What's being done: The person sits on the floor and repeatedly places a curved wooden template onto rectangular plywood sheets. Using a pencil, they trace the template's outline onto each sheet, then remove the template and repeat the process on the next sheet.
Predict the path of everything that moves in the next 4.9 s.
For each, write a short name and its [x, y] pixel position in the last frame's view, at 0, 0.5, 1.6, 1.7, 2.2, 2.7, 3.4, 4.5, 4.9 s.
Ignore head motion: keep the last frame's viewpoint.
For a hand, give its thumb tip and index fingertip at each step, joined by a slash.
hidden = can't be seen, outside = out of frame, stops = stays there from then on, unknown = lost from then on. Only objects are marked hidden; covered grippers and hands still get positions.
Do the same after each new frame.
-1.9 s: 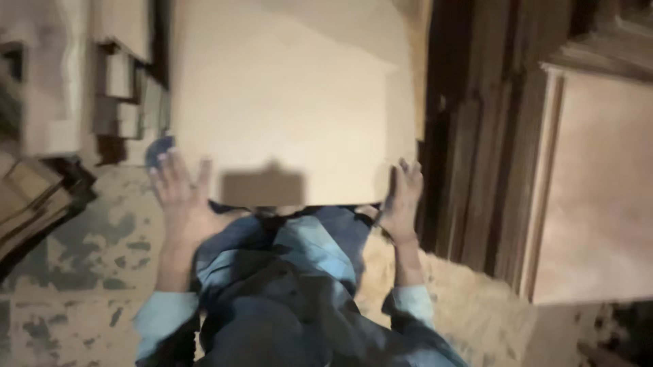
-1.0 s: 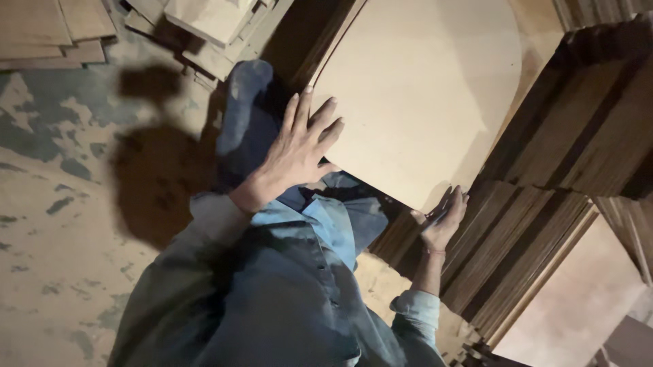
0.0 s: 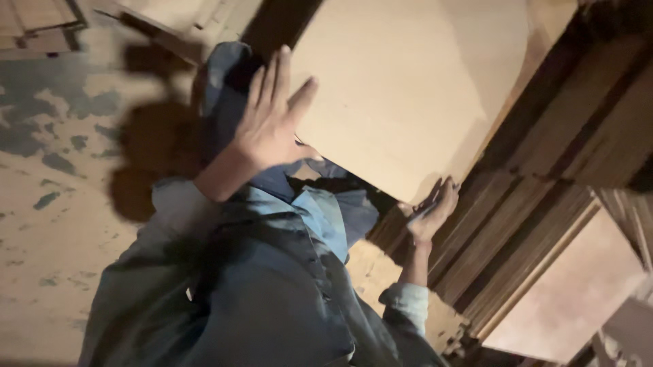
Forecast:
rounded wooden template: [408, 73] [382, 110] [413, 96] [414, 95] [415, 98] [384, 120] [404, 94] [412, 80] [412, 68]
dark marking pencil: [423, 210] [422, 221] [419, 222] [418, 218] [418, 223] [426, 213] [393, 218] [395, 217] [320, 158]
rectangular plywood sheet: [415, 73] [382, 110] [395, 87] [397, 86] [396, 89] [372, 116] [405, 94] [413, 58] [413, 58]
left hand: [318, 159]/[317, 84] [309, 163]/[318, 105] [279, 153]/[281, 95] [280, 153]/[283, 96] [277, 152]/[300, 101] [299, 160]/[312, 103] [322, 165]/[319, 112] [375, 180]/[382, 160] [383, 170]/[390, 140]
right hand: [398, 207]/[451, 182] [397, 209]/[449, 195] [405, 219]/[439, 199] [406, 219]/[434, 197] [409, 215]/[438, 197] [402, 210]/[434, 194] [389, 196]/[406, 185] [370, 181]/[374, 163] [314, 132]/[319, 116]

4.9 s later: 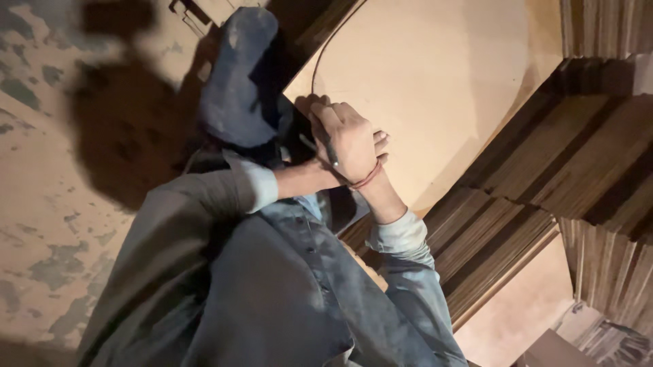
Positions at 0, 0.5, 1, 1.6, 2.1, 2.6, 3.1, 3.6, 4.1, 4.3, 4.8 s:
rounded wooden template: [423, 82] [420, 81] [437, 58] [413, 58] [406, 59] [405, 63] [416, 73] [418, 73] [418, 88] [421, 89] [416, 98]
dark marking pencil: [326, 146] [322, 153] [369, 8] outside outside [571, 76] [480, 164] [411, 238] [460, 193] [465, 189] [436, 220]
left hand: [379, 170]/[391, 143] [382, 172]/[399, 147] [359, 167]/[377, 148] [354, 168]/[369, 144] [345, 162]/[363, 144] [344, 168]/[363, 145] [347, 166]/[364, 147] [336, 167]/[355, 148] [337, 170]/[355, 148] stops
right hand: [325, 120]/[334, 106] [339, 126]/[362, 119] [354, 16]/[351, 6] outside outside [552, 53]/[550, 53] [479, 149]/[478, 148] [415, 216]/[415, 215] [459, 177]/[458, 176] [461, 173]/[461, 172] [434, 209]/[433, 206]

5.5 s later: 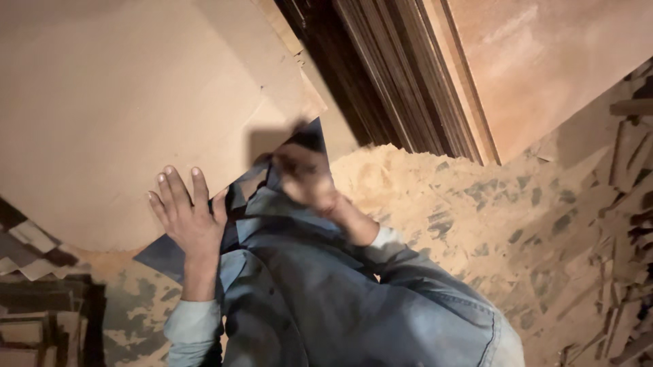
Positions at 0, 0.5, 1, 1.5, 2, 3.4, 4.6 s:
rounded wooden template: [128, 92] [96, 115] [82, 114] [63, 107] outside [496, 78] [496, 78]
dark marking pencil: [294, 168] [329, 133] [296, 175] [267, 141] [217, 202] [347, 157] outside
rectangular plywood sheet: [131, 92] [131, 92] [131, 92] [131, 92] [131, 92] [117, 48] outside
left hand: [224, 188]/[195, 168] [221, 191]/[195, 169] [215, 195]/[185, 172] [78, 236]/[45, 233] [46, 349]/outside [177, 183]/[200, 172] outside
right hand: [277, 160]/[275, 153] [305, 126]/[306, 124] [273, 155]/[271, 149] [250, 134]/[268, 99] [212, 209]/[188, 184] [314, 133]/[339, 99] outside

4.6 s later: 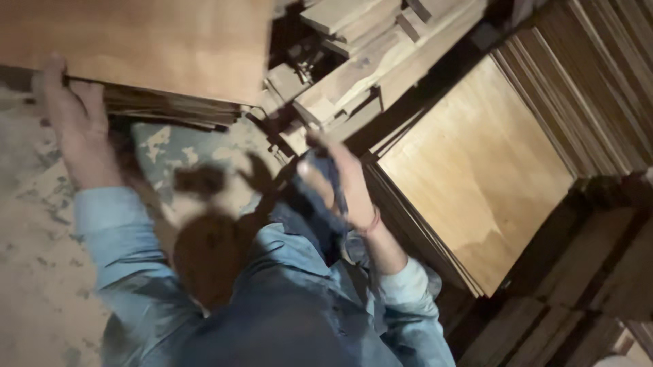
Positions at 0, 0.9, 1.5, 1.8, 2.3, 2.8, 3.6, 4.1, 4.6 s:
rounded wooden template: [617, 362] outside outside outside [477, 217] [497, 199] [508, 218] [505, 226] [505, 221]
dark marking pencil: [335, 186] outside outside outside [399, 279] [421, 292] [448, 303] [452, 304] [453, 307]
rectangular plywood sheet: [143, 36] [224, 89] stops
rectangular plywood sheet: [475, 173] [535, 207] [512, 214] [478, 195] [484, 207] [501, 198] [511, 215] [513, 230] [509, 222]
left hand: [55, 49]/[52, 28] [405, 207]/[410, 170] [380, 197]/[379, 197] [339, 168]/[339, 162] [322, 164]/[336, 160] [355, 193]/[357, 154] [349, 215]/[365, 171] [350, 217]/[369, 173] [356, 214]/[374, 179]
right hand: [306, 169]/[314, 136] outside outside outside [392, 284]/[397, 264] [403, 277]/[433, 266] [421, 292]/[463, 286] [422, 298]/[465, 289] [429, 298]/[465, 290]

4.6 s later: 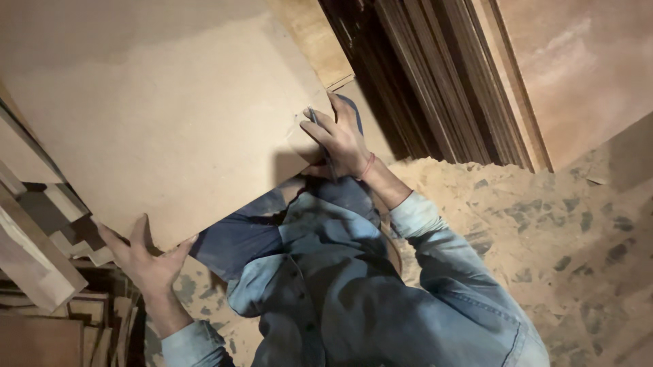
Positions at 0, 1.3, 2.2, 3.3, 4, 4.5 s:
rounded wooden template: [158, 102] [173, 86] [158, 107] [123, 129] [102, 143] [101, 140]
dark marking pencil: [322, 143] [321, 135] [317, 155] [191, 237] [117, 271] [148, 274]
rectangular plywood sheet: [158, 100] [168, 86] [166, 100] [155, 91] stops
left hand: [195, 234]/[142, 216] [197, 230]/[146, 209] [206, 229]/[161, 215] [209, 188]/[181, 172] [193, 203]/[198, 186] [202, 213]/[208, 196]
right hand: [305, 171]/[304, 122] [306, 171]/[305, 123] [298, 175]/[299, 137] [162, 233]/[148, 223] [108, 273]/[98, 273] [136, 266]/[122, 268]

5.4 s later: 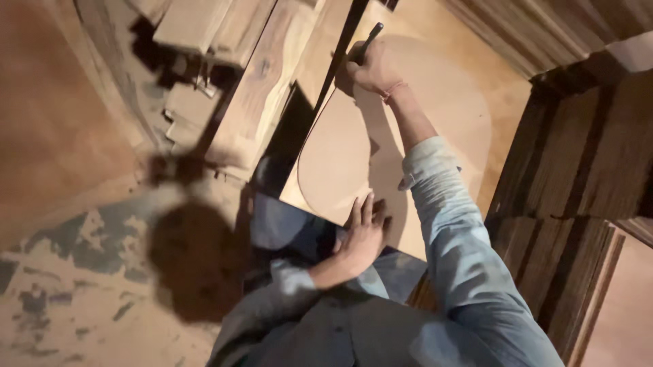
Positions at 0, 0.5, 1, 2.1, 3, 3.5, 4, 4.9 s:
rounded wooden template: [393, 143] [397, 141] [401, 144] [420, 161] [422, 170] [413, 171] [413, 174] [438, 182]
dark marking pencil: [368, 43] [447, 20] hidden [498, 263] [408, 282] [454, 301] [425, 300] [428, 296]
rectangular plywood sheet: [396, 141] [396, 141] [396, 141] [396, 141] [396, 141] [396, 141] [396, 141] [403, 157]
left hand: [381, 233]/[386, 214] [380, 226]/[393, 211] [380, 240]/[392, 220] [385, 257]/[399, 233] [382, 259]/[395, 236] [380, 258]/[394, 236] [377, 260]/[390, 234] [339, 209]/[323, 182]
right hand: [344, 59]/[344, 56] [423, 10]/[435, 8] unknown

